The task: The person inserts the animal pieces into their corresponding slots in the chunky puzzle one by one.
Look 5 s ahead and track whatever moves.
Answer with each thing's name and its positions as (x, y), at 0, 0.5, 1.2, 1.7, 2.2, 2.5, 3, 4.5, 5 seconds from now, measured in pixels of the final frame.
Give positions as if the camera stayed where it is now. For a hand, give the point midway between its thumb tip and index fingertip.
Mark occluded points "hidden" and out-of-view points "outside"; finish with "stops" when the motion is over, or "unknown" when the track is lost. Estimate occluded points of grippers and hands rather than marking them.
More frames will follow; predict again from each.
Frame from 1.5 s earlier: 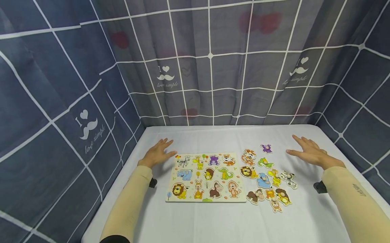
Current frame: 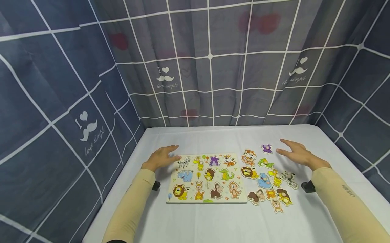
left hand: (177, 152) (178, 155) (179, 159) (177, 163) (177, 165) (178, 167) (178, 169) (180, 174) (180, 175)
right hand: (280, 145) (275, 144) (268, 145) (265, 148) (261, 149) (258, 150) (258, 152) (252, 156) (250, 156)

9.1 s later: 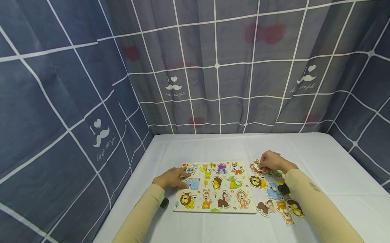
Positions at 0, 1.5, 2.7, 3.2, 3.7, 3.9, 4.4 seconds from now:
orange tiger puzzle piece: (258, 165) (249, 164) (242, 165) (237, 167) stops
right hand: (260, 168) (250, 167) (241, 168) (237, 170) stops

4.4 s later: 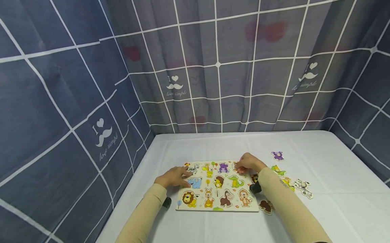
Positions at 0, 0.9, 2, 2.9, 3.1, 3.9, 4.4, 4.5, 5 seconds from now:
right hand: (236, 168) (237, 170) (248, 161) (272, 156) (277, 157) unknown

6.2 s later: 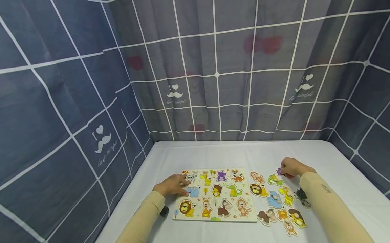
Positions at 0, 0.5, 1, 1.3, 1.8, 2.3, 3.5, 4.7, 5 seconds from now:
purple hippo puzzle piece: (280, 171) (281, 172) (278, 167) (274, 165) (267, 163) (262, 164) (248, 166) (237, 167) (235, 168)
right hand: (283, 175) (284, 175) (280, 171) (276, 169) (267, 168) (262, 168) (247, 169) (236, 169) (234, 170)

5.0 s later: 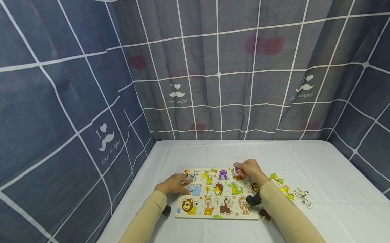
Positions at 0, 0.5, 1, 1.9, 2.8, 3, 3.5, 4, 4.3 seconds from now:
purple hippo puzzle piece: (236, 167) (232, 168) (226, 171) (224, 174) stops
right hand: (235, 169) (231, 170) (227, 172) (224, 171) (223, 174) (223, 175) stops

